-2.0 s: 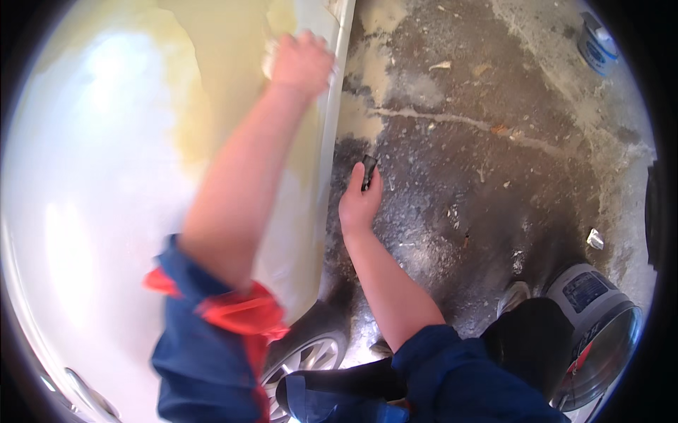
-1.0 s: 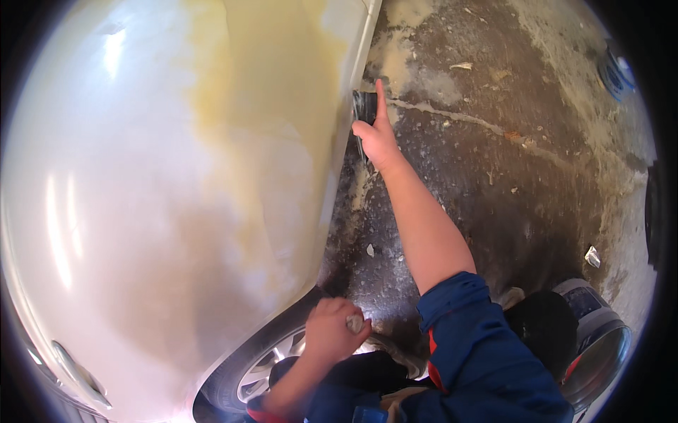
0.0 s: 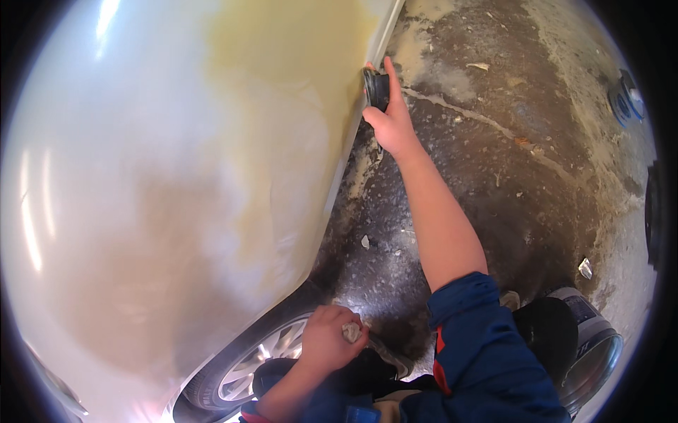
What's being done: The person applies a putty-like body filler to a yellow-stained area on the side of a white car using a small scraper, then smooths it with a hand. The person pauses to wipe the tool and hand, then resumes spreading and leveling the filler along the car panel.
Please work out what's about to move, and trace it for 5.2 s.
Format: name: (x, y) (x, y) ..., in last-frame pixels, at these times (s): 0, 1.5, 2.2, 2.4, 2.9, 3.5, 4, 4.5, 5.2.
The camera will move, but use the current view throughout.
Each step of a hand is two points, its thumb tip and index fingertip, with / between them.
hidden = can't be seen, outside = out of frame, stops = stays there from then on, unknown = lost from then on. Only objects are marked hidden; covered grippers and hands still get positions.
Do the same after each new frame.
black sanding block with sandpaper: (377, 92) (330, 232) (291, 286) (271, 337) (255, 353) (269, 343) (270, 347) (274, 348) (271, 353)
crumpled whitish rag: (351, 332) (340, 357) (283, 328) (290, 335) (311, 353) (323, 344) (327, 345) (326, 351) (319, 354)
left hand: (364, 330)/(356, 326) (353, 354)/(346, 348) (328, 351)/(274, 299) (307, 361)/(271, 306) (299, 376)/(270, 320) (314, 366)/(284, 310) (320, 370)/(291, 314) (319, 371)/(291, 315) (316, 373)/(291, 322)
right hand: (369, 108)/(389, 61) (326, 252)/(331, 202) (293, 333)/(284, 243) (309, 370)/(245, 290) (293, 278)/(317, 229) (290, 259)/(324, 201) (279, 297)/(308, 245) (322, 122)/(360, 98) (289, 220)/(336, 161)

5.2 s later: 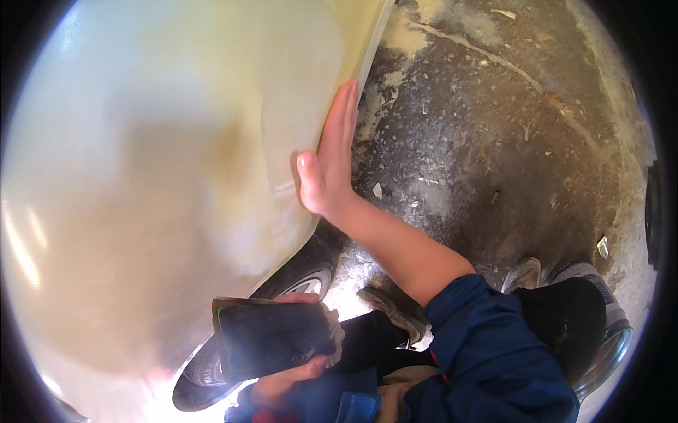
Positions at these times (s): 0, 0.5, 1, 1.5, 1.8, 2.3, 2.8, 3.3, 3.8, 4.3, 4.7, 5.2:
black sanding block with sandpaper: (273, 337) (274, 344) (277, 354) (279, 357) (280, 354) (290, 340) (290, 333) (294, 333) (286, 346) stops
crumpled whitish rag: (334, 335) (335, 335) (344, 340) (343, 348) (343, 348) (356, 330) (353, 326) (359, 323) (347, 334) (339, 334) (347, 331) (342, 331)
left hand: (331, 360)/(297, 295) (328, 368)/(296, 298) (337, 382)/(301, 303) (334, 385)/(302, 311) (345, 377)/(312, 312) (352, 365)/(313, 291) (350, 358)/(323, 292) (355, 360)/(315, 286) (345, 368)/(316, 298) (338, 370)/(306, 302) (345, 372)/(307, 300) (341, 372)/(312, 304)
right hand: (291, 161)/(351, 88) (269, 272)/(310, 192) (268, 279)/(307, 210) (278, 133)/(349, 62) (279, 151)/(345, 73) (269, 224)/(321, 141) (271, 186)/(334, 101) (269, 227)/(318, 145) (307, 20)/outside (259, 238)/(316, 145) (263, 158)/(336, 73) (251, 213)/(318, 112)

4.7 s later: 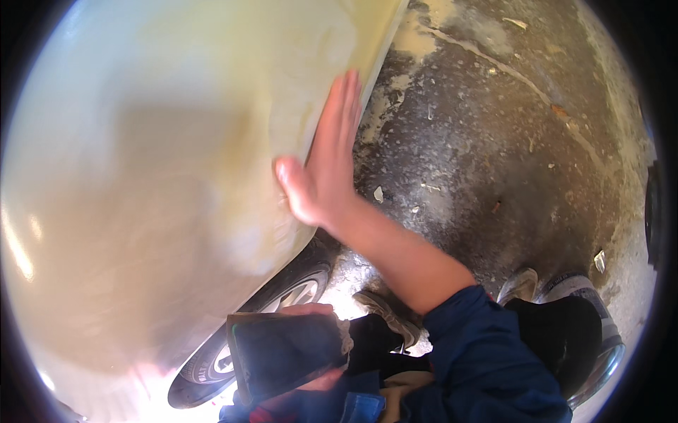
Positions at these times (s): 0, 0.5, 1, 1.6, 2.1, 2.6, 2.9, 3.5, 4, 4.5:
black sanding block with sandpaper: (286, 352) (282, 351) (284, 355) (289, 357) (301, 302) (488, 67) (464, 53) (314, 252) (324, 309) (227, 381)
crumpled whitish rag: (345, 338) (339, 338) (344, 336) (347, 342) (282, 263) (203, 140) (275, 248) (338, 326) (323, 340) (308, 355)
left hand: (342, 378)/(306, 306) (338, 378)/(311, 310) (349, 387)/(323, 311) (348, 380)/(325, 316) (360, 324)/(315, 276) (328, 123)/(314, 109) (330, 239)/(325, 232) (380, 322)/(315, 247) (372, 356)/(326, 294) (289, 412)/(206, 334)
right hand: (267, 163)/(346, 77) (253, 218)/(325, 117) (256, 296)/(281, 212) (273, 260)/(278, 192) (312, 368)/(325, 308) (549, 53)/outside (519, 50)/(464, 9) (309, 323)/(324, 230) (417, 212)/(377, 131) (244, 237)/(296, 136)

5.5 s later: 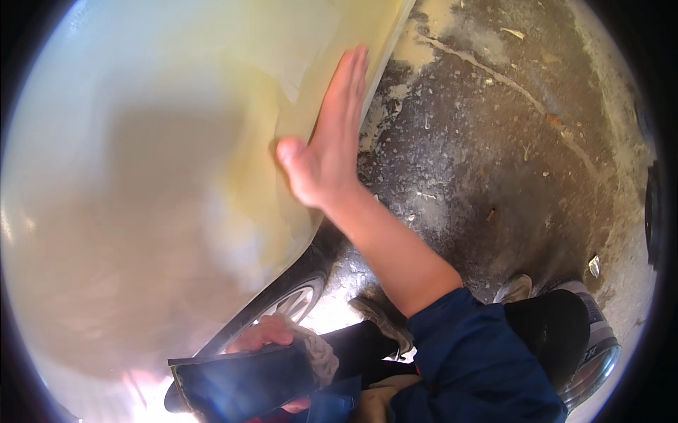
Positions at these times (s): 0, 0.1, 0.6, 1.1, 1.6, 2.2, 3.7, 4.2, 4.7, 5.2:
black sanding block with sandpaper: (244, 385) (246, 383) (252, 374) (257, 370) (255, 366) (490, 78) (383, 157) (314, 144) (331, 103) (338, 94)
crumpled whitish rag: (319, 355) (323, 355) (332, 344) (338, 337) (331, 341) (363, 188) hidden hidden hidden hidden
left hand: (239, 382)/(261, 342) (243, 385)/(260, 343) (307, 397)/(265, 330) (286, 383)/(267, 325) (300, 381)/(276, 316) (401, 200)/(335, 59) unknown
right hand: (263, 142)/(356, 50) (254, 198)/(343, 91) (256, 204)/(340, 99) (256, 216)/(334, 111) (261, 213)/(331, 109) (493, 103)/(465, 20) (368, 154)/(382, 154) (287, 143)/(336, 114) (296, 110)/(345, 86) (307, 104)/(347, 87)

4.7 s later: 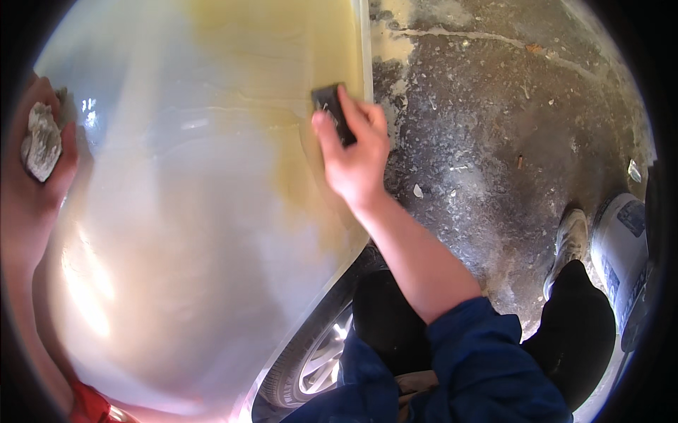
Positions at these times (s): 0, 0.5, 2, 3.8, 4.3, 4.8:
black sanding block with sandpaper: (334, 114) (338, 107) (338, 108) (339, 104) (327, 147) (334, 122)
crumpled whitish rag: (41, 142) (51, 125) (48, 132) hidden (61, 146) (57, 144)
left hand: (67, 136)/(54, 127) (69, 128)/(57, 122) (69, 139)/(64, 100) unknown
right hand: (311, 128)/(339, 99) (319, 122)/(343, 99) (320, 122)/(344, 99) (323, 112)/(343, 94) (314, 132)/(338, 108) (318, 126)/(341, 100)

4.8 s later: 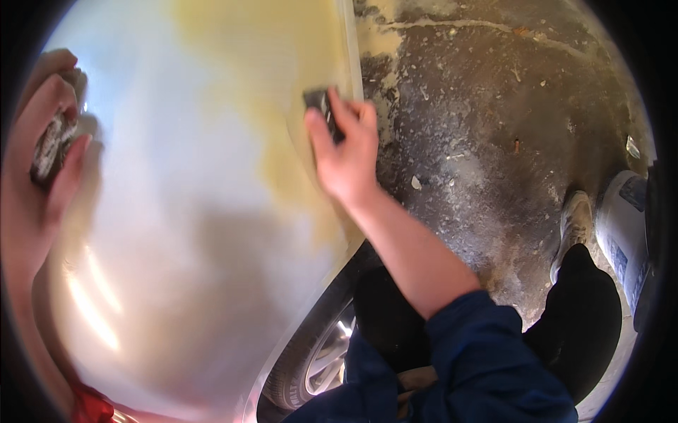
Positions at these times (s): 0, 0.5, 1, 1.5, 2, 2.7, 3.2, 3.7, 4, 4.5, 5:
black sanding block with sandpaper: (323, 114) (331, 78) (338, 64) (328, 115) (328, 123) (327, 112) (325, 125) (324, 92) (316, 142) (326, 96) (337, 62)
left hand: (66, 117)/(62, 95) (69, 130)/(59, 111) (73, 135)/(62, 116) (72, 120)/(63, 100) (84, 129)/(69, 105) (64, 128)/(56, 113) (79, 118)/(68, 95) unknown
right hand: (307, 119)/(329, 93) (314, 90)/(336, 71) (321, 80)/(341, 66) (315, 104)/(334, 83) (314, 112)/(334, 90) (312, 113)/(332, 92) (308, 115)/(329, 92) (308, 104)/(329, 77) (304, 128)/(323, 99) (309, 106)/(333, 79) (319, 78)/(342, 58)

